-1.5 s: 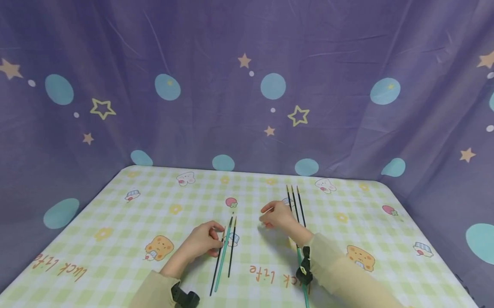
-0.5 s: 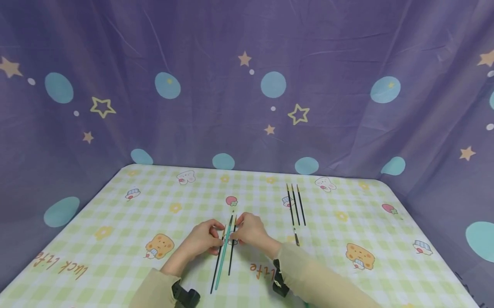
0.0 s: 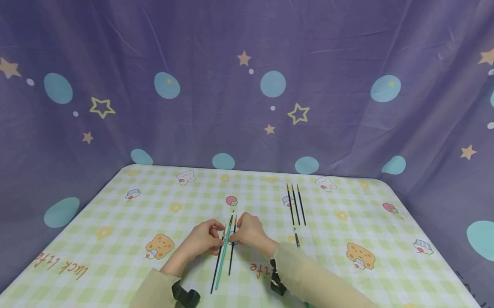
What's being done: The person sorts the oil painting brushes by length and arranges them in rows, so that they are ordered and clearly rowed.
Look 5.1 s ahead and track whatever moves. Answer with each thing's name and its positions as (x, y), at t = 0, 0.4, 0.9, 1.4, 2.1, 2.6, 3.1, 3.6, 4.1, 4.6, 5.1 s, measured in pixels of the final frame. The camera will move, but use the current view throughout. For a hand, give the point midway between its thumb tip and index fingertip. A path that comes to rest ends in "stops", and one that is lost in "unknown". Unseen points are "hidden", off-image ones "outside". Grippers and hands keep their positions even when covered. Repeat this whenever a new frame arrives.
thin black paintbrush: (233, 244) (235, 244) (237, 243) (238, 243) (241, 241) (259, 227) (281, 214) (297, 207) (307, 204) stops
right hand: (229, 234) (230, 235) (231, 235) (230, 235) (233, 230) (250, 216) (273, 204) (290, 198) (301, 194) (301, 195) (301, 198)

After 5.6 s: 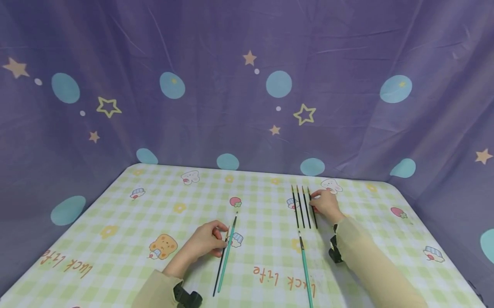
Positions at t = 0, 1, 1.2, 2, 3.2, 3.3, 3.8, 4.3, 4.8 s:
right hand: (306, 200) (306, 200) (307, 200) (282, 206) (231, 236) (229, 238) (225, 241) (226, 241) (229, 240)

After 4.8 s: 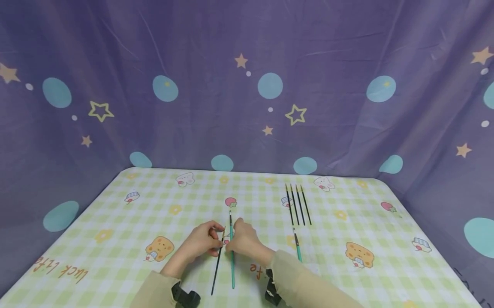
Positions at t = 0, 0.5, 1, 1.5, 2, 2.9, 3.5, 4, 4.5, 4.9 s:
long teal paintbrush: (232, 249) (239, 249) (254, 247) (273, 247) (297, 256) (312, 269) stops
right hand: (225, 239) (230, 241) (244, 239) (264, 236) (287, 239) (302, 257) stops

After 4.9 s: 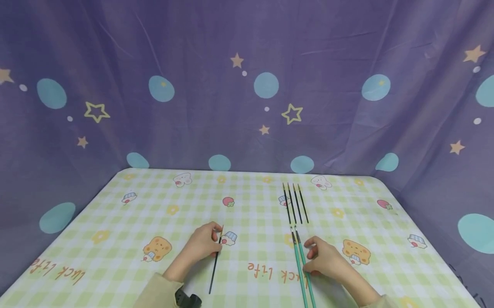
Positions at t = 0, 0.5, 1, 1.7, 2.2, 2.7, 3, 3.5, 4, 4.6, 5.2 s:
thin dark navy paintbrush: (216, 258) (217, 259) (215, 259) (212, 258) (215, 252) (232, 240) (246, 233) (263, 221) (276, 210) (280, 203) (282, 202)
left hand: (216, 238) (217, 240) (216, 240) (216, 239) (218, 230) (228, 222) (241, 217) (257, 209) (270, 199) (274, 194) (275, 194)
right hand: (299, 259) (298, 257) (296, 253) (298, 254) (297, 251) (296, 247) stops

